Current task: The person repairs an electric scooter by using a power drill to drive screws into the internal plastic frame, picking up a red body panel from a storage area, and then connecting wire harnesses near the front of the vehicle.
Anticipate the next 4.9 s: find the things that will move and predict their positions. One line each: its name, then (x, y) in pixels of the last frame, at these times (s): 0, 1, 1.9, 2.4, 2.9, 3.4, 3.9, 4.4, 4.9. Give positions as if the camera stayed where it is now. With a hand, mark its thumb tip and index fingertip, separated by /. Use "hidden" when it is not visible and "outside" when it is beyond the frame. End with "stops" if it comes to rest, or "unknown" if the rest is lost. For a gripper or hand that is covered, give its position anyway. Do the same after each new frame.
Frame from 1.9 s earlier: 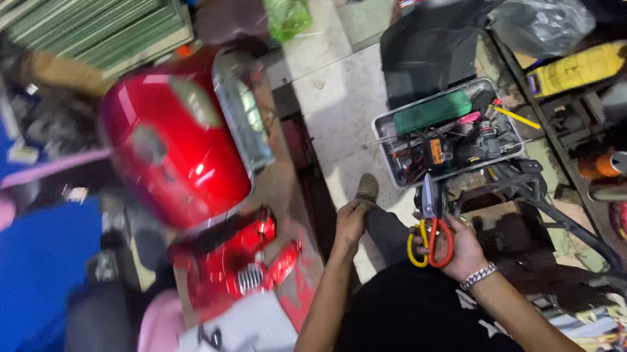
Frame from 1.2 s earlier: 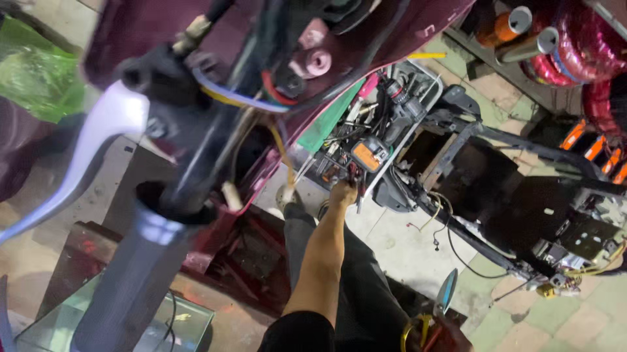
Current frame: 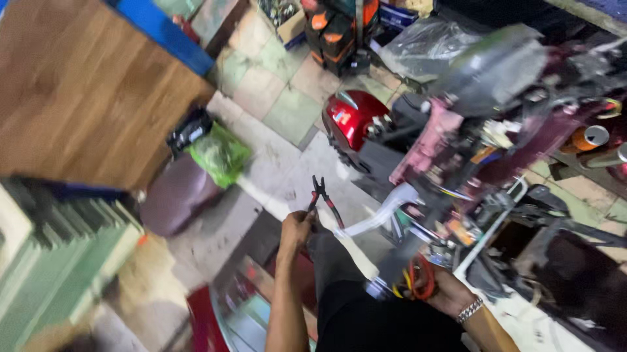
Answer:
red and yellow handled scissors: (416, 277) (347, 172) (285, 181) (293, 191) (303, 191) (303, 189) (303, 192) (311, 172) (318, 157)
red and black handled pliers: (322, 200) (396, 162) (393, 158) stops
left hand: (315, 215)/(315, 222) (385, 159)/(380, 160) (370, 142)/(372, 143) (369, 143)/(373, 141) (369, 140)/(375, 139) (367, 143)/(370, 144) (354, 157)/(361, 154) (361, 122)/(365, 126) (361, 131)/(366, 131)
right hand: (423, 267)/(405, 254) (339, 157)/(347, 166) (285, 169)/(284, 174) (292, 179)/(292, 185) (300, 178)/(301, 185) (301, 179)/(303, 184) (302, 180)/(304, 186) (304, 162)/(308, 166) (308, 146)/(317, 154)

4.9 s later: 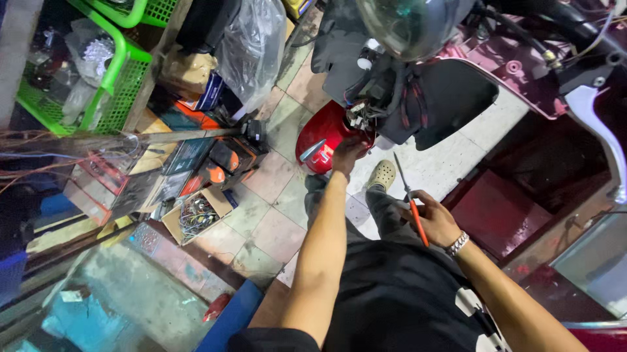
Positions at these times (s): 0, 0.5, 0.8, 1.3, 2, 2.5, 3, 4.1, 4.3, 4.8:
red and yellow handled scissors: (411, 200) (386, 189) (373, 181) (368, 166) (362, 165) (401, 193) (404, 194) (354, 157) stops
left hand: (361, 142)/(359, 136) (349, 151)/(351, 152) (337, 144)/(338, 144) (340, 147)/(345, 150) (339, 149)/(342, 151) (343, 143)/(338, 138) (368, 133)/(372, 128) (363, 136)/(367, 133) stops
right hand: (400, 212)/(404, 200) (375, 198)/(379, 193) (364, 183)/(367, 178) (359, 165)/(360, 175) (355, 173)/(358, 170) (394, 194)/(395, 189) (393, 198)/(400, 192) (346, 154)/(363, 157) stops

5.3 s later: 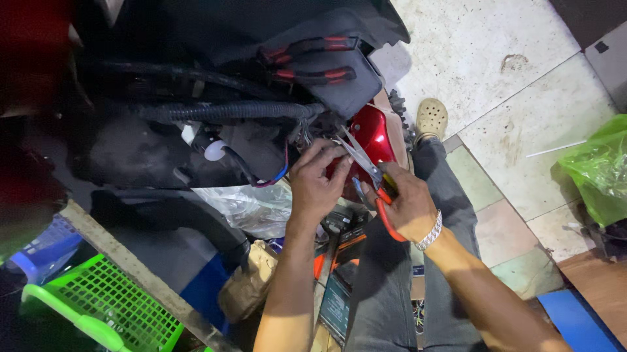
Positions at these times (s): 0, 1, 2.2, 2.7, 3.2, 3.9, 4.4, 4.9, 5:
red and yellow handled scissors: (377, 180) (366, 172) (416, 205) outside outside hidden hidden hidden hidden
left hand: (349, 158)/(344, 150) (336, 159)/(340, 151) (350, 179)/(351, 171) (415, 160)/(423, 139) outside unknown
right hand: (365, 188)/(379, 167) (357, 180)/(367, 155) (396, 194)/(412, 181) outside outside unknown

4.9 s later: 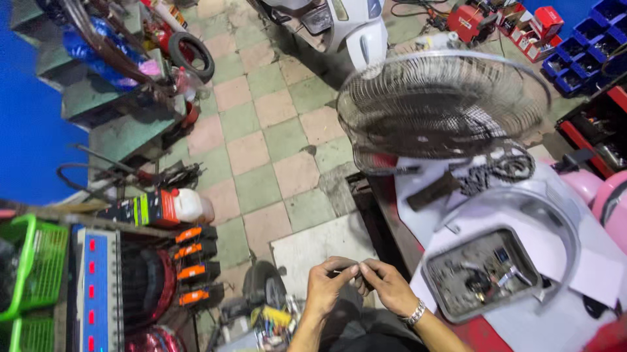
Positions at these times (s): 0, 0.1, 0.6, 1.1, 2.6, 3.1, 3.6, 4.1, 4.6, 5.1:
small wire piece with metal terminal: (351, 270) (336, 236) (274, 104) (315, 33) outside outside outside outside (517, 26) (523, 22)
left hand: (357, 271)/(357, 268) (337, 232)/(339, 232) (272, 102)/(274, 104) (314, 28)/(314, 29) outside outside outside (522, 40)/(527, 37) (528, 46)/(528, 47) (532, 46)/(534, 44)
right hand: (364, 269)/(357, 280) (345, 233)/(340, 244) (278, 108)/(275, 116) (320, 36)/(317, 43) outside outside outside (518, 28)/(514, 30) stops

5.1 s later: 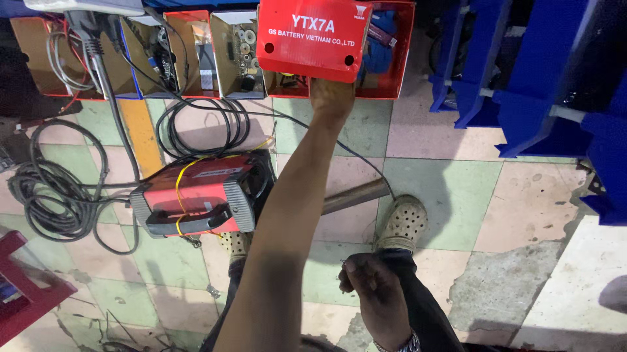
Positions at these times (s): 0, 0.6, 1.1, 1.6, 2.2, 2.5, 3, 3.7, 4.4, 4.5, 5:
red YTX7A battery box lid: (312, 37) (312, 37) (312, 37) (312, 37) (307, 59) (317, 171) (328, 192) (328, 192) (328, 192) (328, 192) hidden
small red lighter: (382, 36) (382, 36) (382, 36) (382, 36) (382, 36) (382, 36) (382, 36) (373, 228) outside outside outside
small wire piece with metal terminal: (346, 265) (351, 259) (343, 267) (356, 261) (345, 261) (351, 258) (362, 257) hidden hidden hidden hidden
small black heat-shrink tube: hidden hidden hidden hidden hidden hidden hidden (338, 97) outside outside outside
left hand: (349, 75)/(344, 61) (327, 252)/(336, 245) (330, 269)/(336, 260) (309, 192)/(311, 193) (301, 58)/(304, 79) (301, 199)/(304, 194) (339, 149)/(327, 139) (362, 112)/(351, 100) outside outside outside
right hand: (350, 267)/(346, 269) (362, 266)/(354, 259) (351, 273)/(345, 269) (361, 269)/(354, 264) (352, 267)/(345, 266) (361, 265)/(354, 263) (370, 261)/(363, 259) (381, 256)/(377, 246) unknown

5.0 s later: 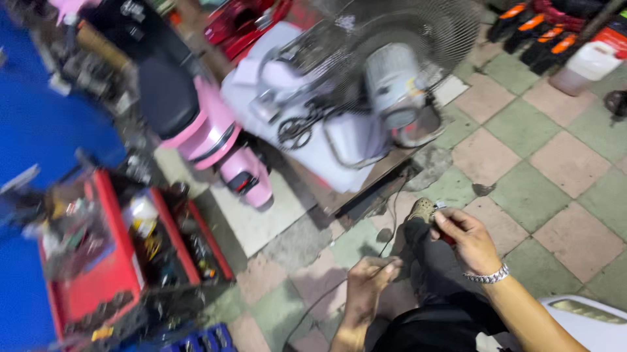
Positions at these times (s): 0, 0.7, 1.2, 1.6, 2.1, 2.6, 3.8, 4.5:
small red lighter: (444, 231) (567, 74) outside outside outside outside outside hidden
small black heat-shrink tube: (386, 264) (572, 35) outside outside outside outside hidden outside
left hand: (392, 267)/(390, 262) (579, 32)/(573, 36) outside outside outside outside outside outside
right hand: (437, 219)/(429, 220) (585, 21)/(577, 30) outside outside outside outside outside outside

